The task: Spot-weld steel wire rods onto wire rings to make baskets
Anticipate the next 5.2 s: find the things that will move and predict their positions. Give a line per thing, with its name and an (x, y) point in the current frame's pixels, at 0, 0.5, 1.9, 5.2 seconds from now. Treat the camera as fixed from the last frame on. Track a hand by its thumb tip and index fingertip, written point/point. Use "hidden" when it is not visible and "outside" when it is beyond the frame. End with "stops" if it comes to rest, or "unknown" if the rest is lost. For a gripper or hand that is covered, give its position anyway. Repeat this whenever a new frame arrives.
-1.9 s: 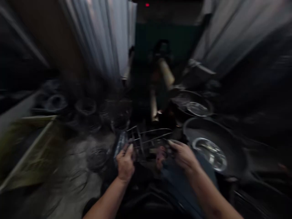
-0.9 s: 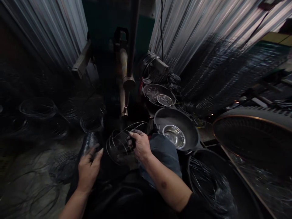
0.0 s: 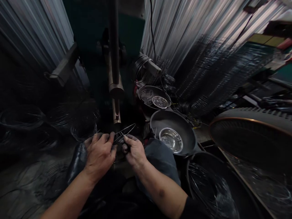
wire basket with loop handle: (109, 141) (105, 135) (98, 135) hidden
left hand: (114, 143)/(114, 133) (110, 137)/(111, 128) (109, 123)/(109, 121) outside
right hand: (123, 136)/(125, 137) (120, 129)/(122, 133) (110, 130)/(111, 127) unknown

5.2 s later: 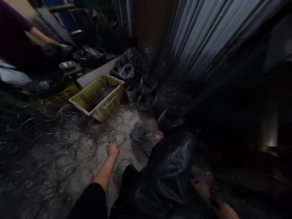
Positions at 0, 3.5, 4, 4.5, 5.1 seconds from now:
round wire basket: (112, 144) hidden hidden (280, 165) (280, 152)

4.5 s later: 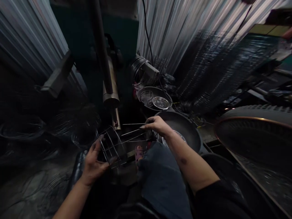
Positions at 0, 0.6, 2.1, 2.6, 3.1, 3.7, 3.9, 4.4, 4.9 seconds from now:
round wire basket: (112, 147) (109, 139) (111, 134) (110, 135) (107, 136) (108, 133) (108, 132) stops
bent U-shaped wire rod: (136, 130) (131, 125) (131, 119) (132, 122) (131, 122) (128, 119) (128, 117) (128, 116) (128, 115)
left hand: (114, 155)/(102, 135) (113, 147)/(101, 127) (112, 141)/(102, 123) (112, 143)/(100, 124) unknown
right hand: (140, 127)/(145, 127) (135, 122)/(140, 121) (133, 115)/(138, 115) (140, 113)/(142, 113) (144, 121)/(149, 122) (134, 119)/(138, 120) (133, 117)/(137, 118) (133, 117)/(137, 116) (133, 115)/(137, 115)

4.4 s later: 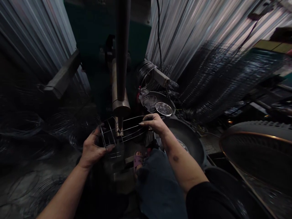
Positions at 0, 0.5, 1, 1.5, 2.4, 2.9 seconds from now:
round wire basket: (111, 137) (112, 137) (112, 137) (113, 151) (103, 180) (116, 196)
bent U-shaped wire rod: (134, 122) (134, 121) (133, 121) (139, 130) (132, 147) (142, 165)
left hand: (114, 143)/(103, 125) (115, 142)/(104, 124) (115, 143)/(104, 125) (115, 158)/(103, 137) (107, 183)/(96, 166) unknown
right hand: (139, 124)/(143, 123) (139, 122)/(143, 122) (139, 121)/(143, 122) (151, 125)/(150, 125) (120, 170)/(121, 165) (121, 202)/(121, 201)

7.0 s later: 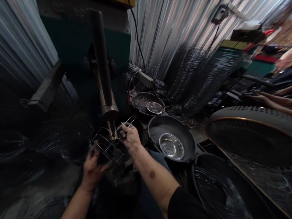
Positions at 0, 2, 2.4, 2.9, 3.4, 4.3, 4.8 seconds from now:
round wire basket: (108, 144) (105, 143) (106, 142) (106, 142) (92, 182) (117, 170) (127, 218)
bent U-shaped wire rod: (126, 124) (123, 121) (123, 119) (123, 119) (108, 143) (113, 141) (121, 170)
left hand: (110, 157)/(104, 146) (107, 156)/(111, 150) (106, 155)/(112, 151) (112, 154)/(100, 140) (84, 192)/(80, 182) (110, 152)/(109, 146) (124, 171)/(124, 167)
right hand: (120, 123)/(124, 126) (117, 125)/(121, 125) (116, 124)/(122, 124) (114, 122)/(120, 123) (97, 173)/(102, 168) (135, 161)/(133, 155) (136, 177)/(135, 172)

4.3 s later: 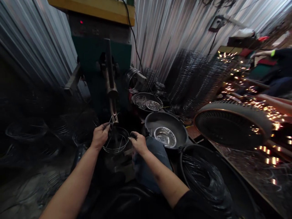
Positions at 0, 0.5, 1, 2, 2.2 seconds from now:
round wire basket: (116, 141) (120, 168) (119, 175) (117, 181) (121, 182)
bent U-shaped wire rod: (114, 120) (118, 139) (118, 144) (114, 129) (115, 130)
left hand: (111, 125)/(110, 124) (120, 141)/(121, 139) unknown
right hand: (130, 137)/(129, 134) (128, 142)/(128, 143) (123, 156)/(124, 153) (118, 126)/(113, 123) (120, 128)/(116, 126)

